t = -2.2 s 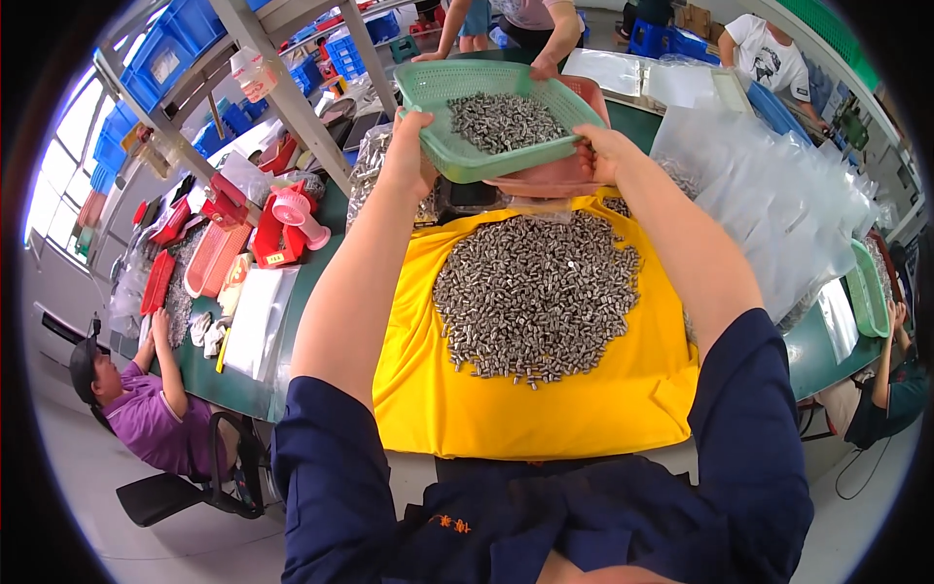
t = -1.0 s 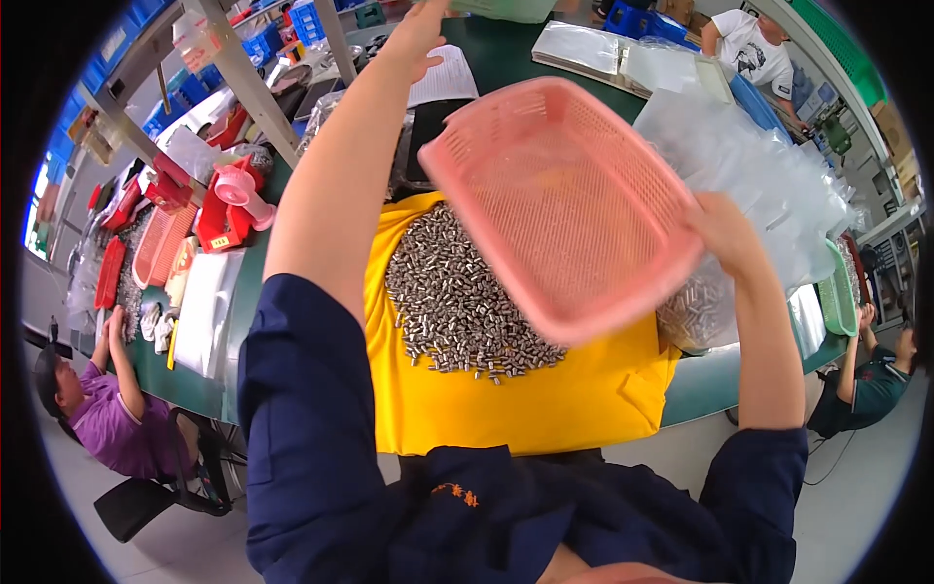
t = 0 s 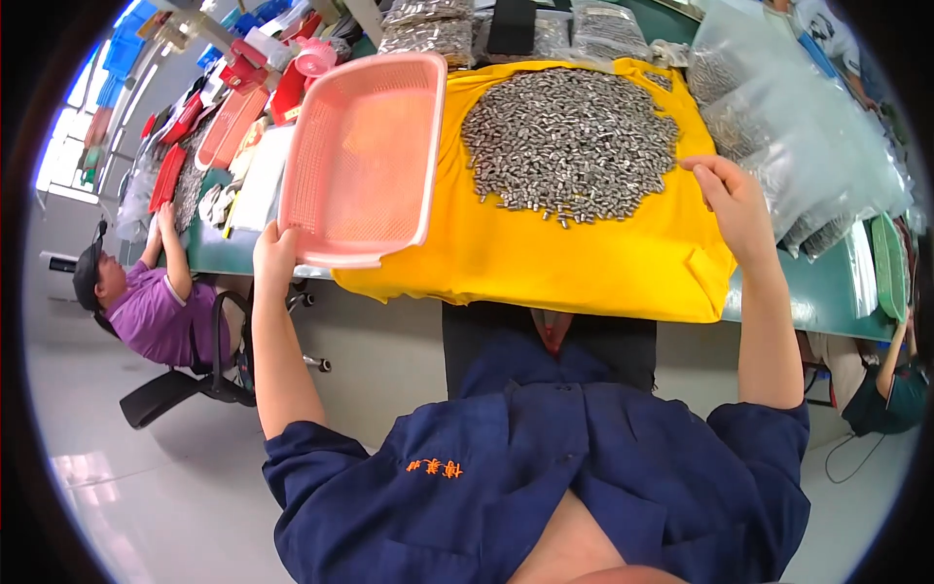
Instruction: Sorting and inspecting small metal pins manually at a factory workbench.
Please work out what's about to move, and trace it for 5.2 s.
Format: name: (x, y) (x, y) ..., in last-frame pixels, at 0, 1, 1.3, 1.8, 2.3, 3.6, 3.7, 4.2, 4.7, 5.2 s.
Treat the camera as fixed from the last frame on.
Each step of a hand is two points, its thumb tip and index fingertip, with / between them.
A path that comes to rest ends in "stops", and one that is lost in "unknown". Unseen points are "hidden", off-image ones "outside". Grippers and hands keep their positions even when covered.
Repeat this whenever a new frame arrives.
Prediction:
large pink perforated basket: (365, 158) (366, 170) (375, 178) stops
small metal pin: hidden hidden hidden (581, 147) (582, 146) (597, 164) (591, 149) (599, 145) (596, 159) (595, 162)
thin metal gauge rod: hidden hidden hidden (597, 141) (597, 154) (601, 162) (607, 150) (607, 147) (602, 158) (601, 161)
left hand: (291, 226)/(295, 224) (410, 208)/(409, 177) (535, 188)/(537, 149) (577, 155)/(575, 147) (575, 150)/(580, 138) (588, 165)/(595, 156) (583, 152)/(586, 142) (587, 144)/(594, 137) (587, 159)/(591, 153) (587, 164)/(591, 159)
right hand: (698, 170)/(688, 169) (638, 143)/(623, 125) (630, 133)/(625, 127) (608, 151)/(603, 146) (610, 162)/(605, 157) (607, 166)/(609, 160) (614, 159)/(614, 151) (619, 154)/(612, 147) (612, 164)/(610, 158) (606, 165)/(609, 162)

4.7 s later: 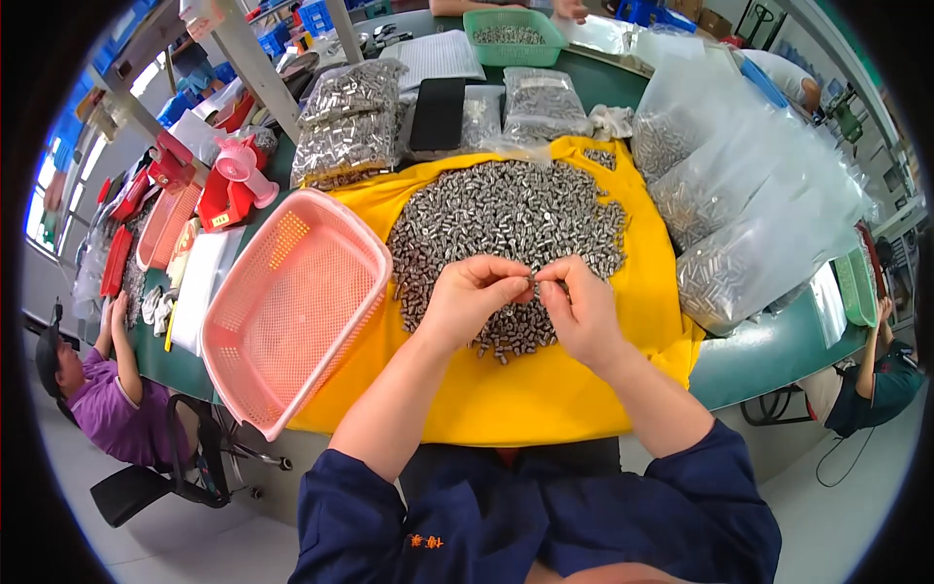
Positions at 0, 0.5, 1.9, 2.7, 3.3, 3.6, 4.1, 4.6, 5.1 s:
small metal pin: (530, 279) (528, 281) (529, 283) (526, 279) (525, 276) (529, 278) (516, 263) (502, 236) (503, 233)
thin metal gauge rod: (536, 280) (534, 281) (535, 285) (532, 279) (531, 277) (535, 278) (547, 262) (554, 229) (572, 243)
left hand: (519, 281)/(524, 272) (520, 286)/(524, 277) (521, 284)/(525, 279) (517, 284)/(521, 274) (513, 279)/(517, 271) (519, 287)/(522, 276) (508, 269)/(512, 261) (498, 242)/(498, 235) (500, 246)/(500, 237)
right hand: (547, 286)/(544, 280) (541, 286)/(544, 282) (540, 288)/(544, 285) (538, 284)/(540, 281) (535, 282)/(539, 278) (539, 281)/(539, 283) (557, 265)/(558, 263) (562, 230)/(566, 228) (578, 242)/(585, 242)

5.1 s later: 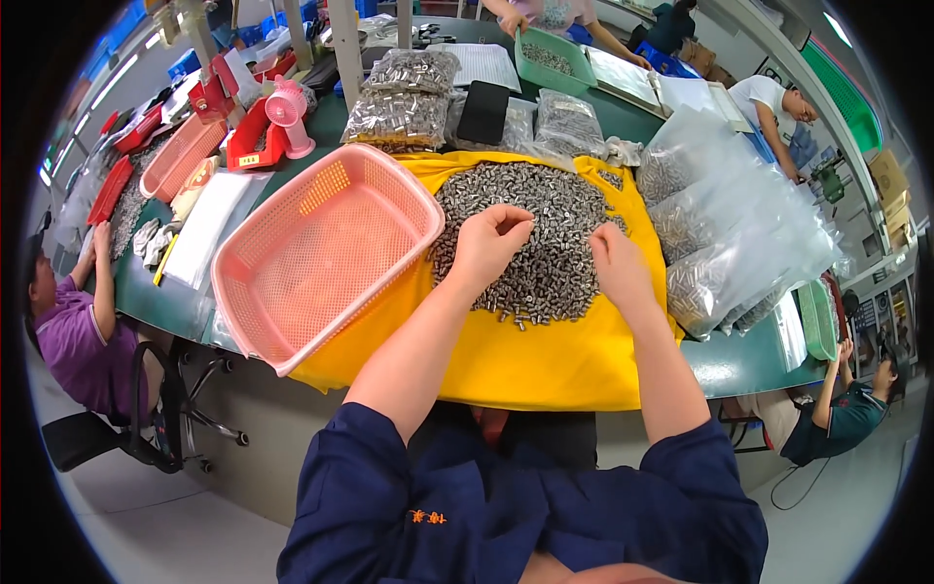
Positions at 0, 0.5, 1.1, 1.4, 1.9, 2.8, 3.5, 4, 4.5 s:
small metal pin: (533, 219) (534, 218) (553, 240) (557, 250) (555, 253) (563, 246) (555, 252) (552, 246) (552, 255)
thin metal gauge rod: (587, 238) (576, 238) (561, 239) (562, 250) (561, 253) (570, 247) (562, 252) (559, 245) (559, 254)
left hand: (528, 228)/(528, 222) (529, 227)/(528, 219) (546, 243)/(551, 238) (549, 253)/(553, 247) (546, 253)/(552, 248) (555, 245)/(561, 245) (547, 254)/(549, 250) (544, 250)/(547, 245) (543, 258)/(545, 253)
right hand: (593, 238)/(597, 240) (639, 274)/(644, 278) (567, 239)/(566, 244) (562, 249)/(561, 251) (564, 254)/(563, 254) (573, 252)/(568, 250) (563, 255)/(566, 255) (561, 248)/(563, 247) (561, 258)/(565, 254)

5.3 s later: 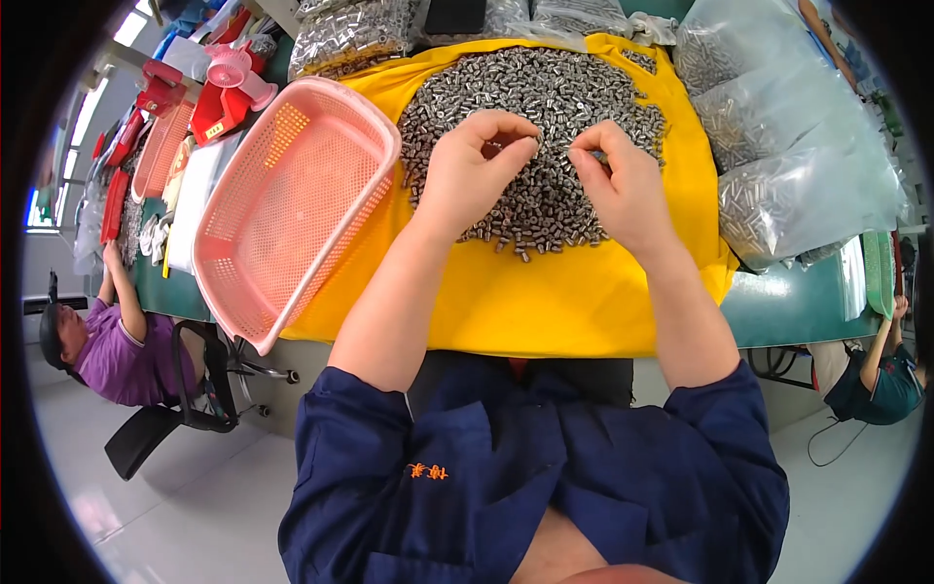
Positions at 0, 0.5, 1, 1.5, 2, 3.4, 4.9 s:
small metal pin: (539, 139) (548, 145) (556, 152) (566, 157) (478, 98) (333, 199) (333, 199)
left hand: (529, 148)/(530, 134) (530, 142)/(546, 129) (539, 153)/(552, 137) (555, 158)/(561, 149) (471, 112)/(472, 90) (468, 295)/(473, 282) (464, 273)/(461, 266)
right hand: (577, 153)/(582, 150) (571, 158)/(572, 149) (573, 157)/(574, 152) (570, 160)/(577, 157) (601, 126)/(598, 131) (695, 96)/(689, 100) (675, 94)/(674, 100)

